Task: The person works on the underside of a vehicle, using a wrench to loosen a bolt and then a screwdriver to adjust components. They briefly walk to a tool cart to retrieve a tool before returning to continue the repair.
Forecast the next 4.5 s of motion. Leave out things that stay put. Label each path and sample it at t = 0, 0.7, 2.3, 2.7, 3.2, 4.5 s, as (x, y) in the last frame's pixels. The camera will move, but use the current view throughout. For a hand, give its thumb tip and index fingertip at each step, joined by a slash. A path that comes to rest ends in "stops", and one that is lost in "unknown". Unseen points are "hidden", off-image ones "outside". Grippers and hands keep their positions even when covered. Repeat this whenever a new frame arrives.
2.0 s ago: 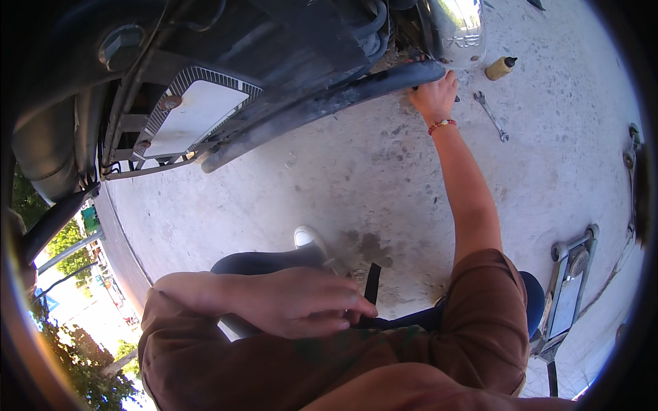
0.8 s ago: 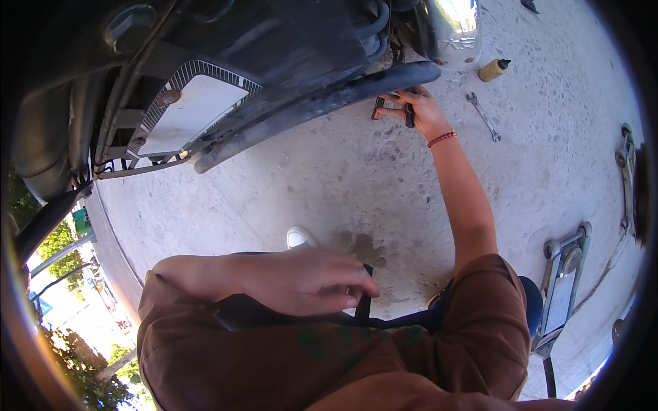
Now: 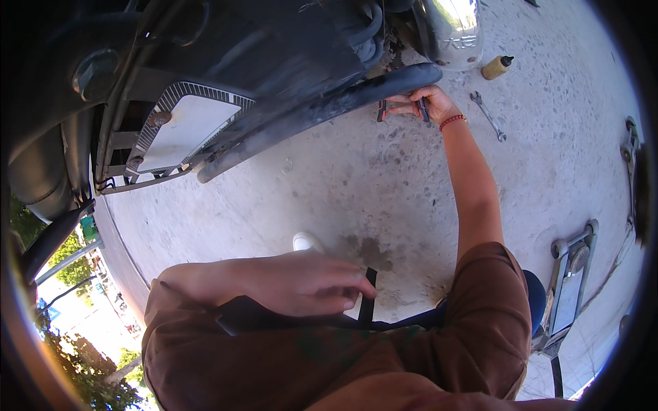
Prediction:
red and black handled pliers: (404, 88) (418, 84) (416, 88) (416, 87) (423, 84) (417, 89)
left hand: (349, 305)/(369, 296) (399, 99)/(398, 103) (405, 98)/(402, 98) (403, 98)/(401, 99) (414, 106)/(409, 95) (347, 322)/(366, 301)
right hand: (414, 98)/(394, 83) (424, 85)/(405, 71) (421, 85)/(409, 79) (423, 89)/(408, 72) (431, 92)/(412, 78) (426, 102)/(408, 89)

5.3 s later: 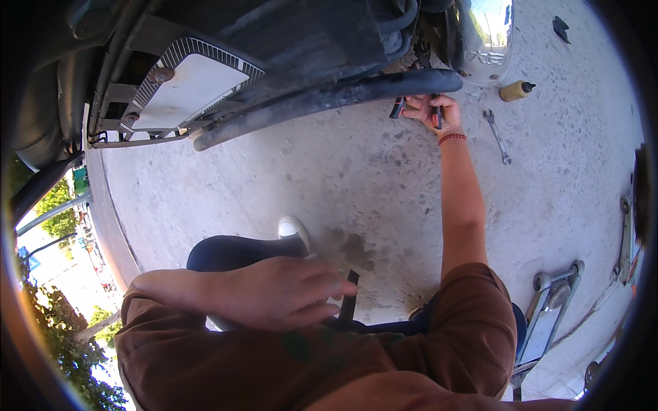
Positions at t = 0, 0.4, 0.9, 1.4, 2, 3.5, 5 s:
left hand: (331, 313)/(353, 291) (331, 308)/(350, 287) (327, 315)/(347, 294) (324, 312)/(343, 291) (329, 313)/(347, 289) (363, 249)/(369, 231) (411, 96)/(410, 99)
right hand: (434, 102)/(417, 82) (418, 114)/(406, 91) (425, 112)/(408, 91) (437, 100)/(411, 85) (437, 95)/(420, 75) (428, 98)/(422, 90) (455, 90)/(447, 87)

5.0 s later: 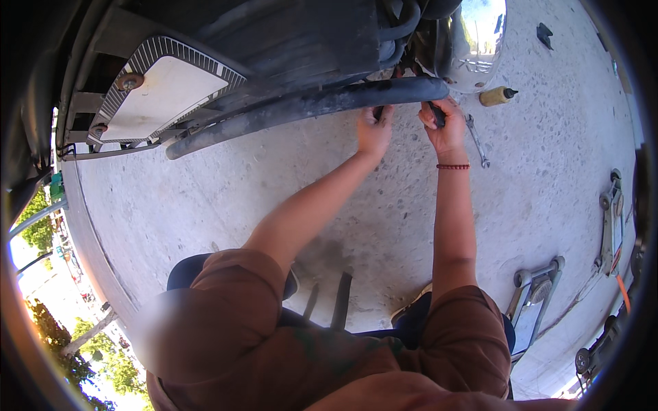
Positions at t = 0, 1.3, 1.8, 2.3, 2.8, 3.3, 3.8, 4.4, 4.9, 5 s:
red and black handled pliers: (408, 92) (404, 94) (405, 94) (403, 93) (402, 103) (392, 112) stops
left hand: (390, 101)/(389, 104) (384, 95)/(382, 106) (385, 86)/(380, 109) (381, 88)/(379, 108) (378, 104)/(381, 108) (365, 108)/(367, 115) stops
right hand: (436, 95)/(428, 92) (425, 91)/(418, 92) (425, 90)/(418, 87) (419, 87)/(412, 89) (413, 113)/(410, 109) (393, 53)/(389, 48) (391, 54)/(389, 51) (392, 48)/(397, 42) (408, 51)/(400, 57) (409, 50)/(400, 57)

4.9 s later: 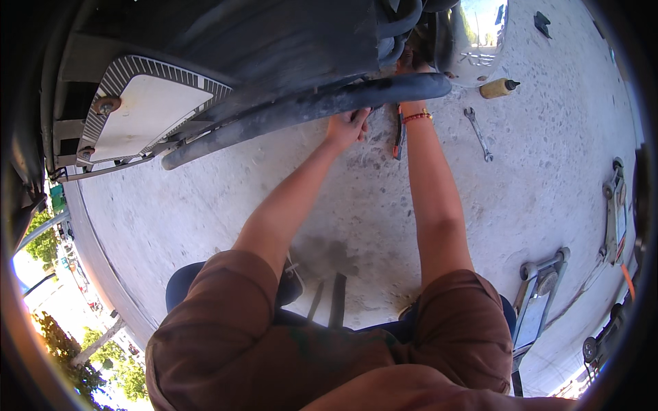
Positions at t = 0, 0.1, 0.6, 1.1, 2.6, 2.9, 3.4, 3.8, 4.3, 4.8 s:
left hand: (368, 108)/(370, 108) (367, 108)/(369, 109) (367, 112)/(370, 116) (371, 154)/(376, 136) (353, 109)/(316, 58) (354, 87)/(313, 61) (344, 59)/(313, 63) (345, 54)/(312, 63) (342, 57)/(311, 64) (350, 126)/(339, 87)
right hand: (406, 45)/(398, 51) (407, 44)/(398, 51) (406, 45)/(399, 56) (407, 54)/(398, 57) (405, 48)/(393, 56) (403, 44)/(395, 52) (399, 45)/(394, 51) (399, 45)/(394, 52) (409, 49)/(401, 52) (394, 120)/(407, 118)

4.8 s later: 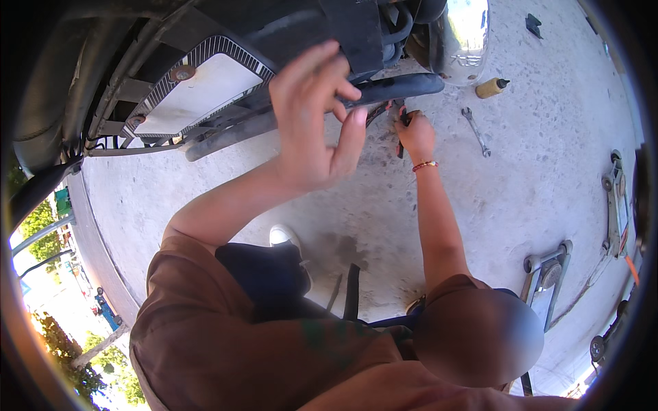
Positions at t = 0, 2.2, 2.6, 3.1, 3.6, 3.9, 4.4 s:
red and black handled pliers: (394, 106) (411, 94) stops
left hand: (360, 112)/(352, 80) (401, 128)/(386, 130) (407, 124)/(394, 122) (405, 143)/(393, 144) (402, 146)/(392, 145) (396, 135)/(390, 142) (405, 121)/(407, 129)
right hand: (396, 122)/(409, 121) (421, 106)/(407, 98) (427, 87)/(403, 86) (417, 90)/(408, 90) (405, 98)/(415, 89) (413, 101)/(402, 94) (425, 97)/(403, 87)

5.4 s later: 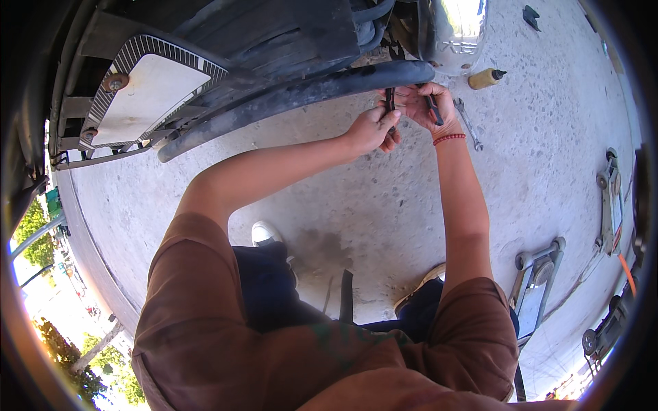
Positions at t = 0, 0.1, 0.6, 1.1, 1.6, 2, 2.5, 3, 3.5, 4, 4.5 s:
red and black handled pliers: (404, 84) (404, 84) (402, 89) (436, 138) (442, 186) (444, 184) (444, 183) (445, 184) (447, 184) (422, 131) (408, 93)
left hand: (397, 112)/(395, 124) (396, 113)/(395, 125) (379, 94)/(382, 104) (390, 48)/(393, 48) unknown
right hand: (424, 89)/(390, 80) (422, 89)/(390, 80) (398, 98)/(406, 91) (432, 153)/(436, 150) (443, 203)/(444, 202) (443, 201)/(443, 200) (442, 200)/(442, 199) (444, 201)/(443, 200) (445, 200)/(445, 200) (426, 149)/(416, 143) (424, 109)/(396, 93)

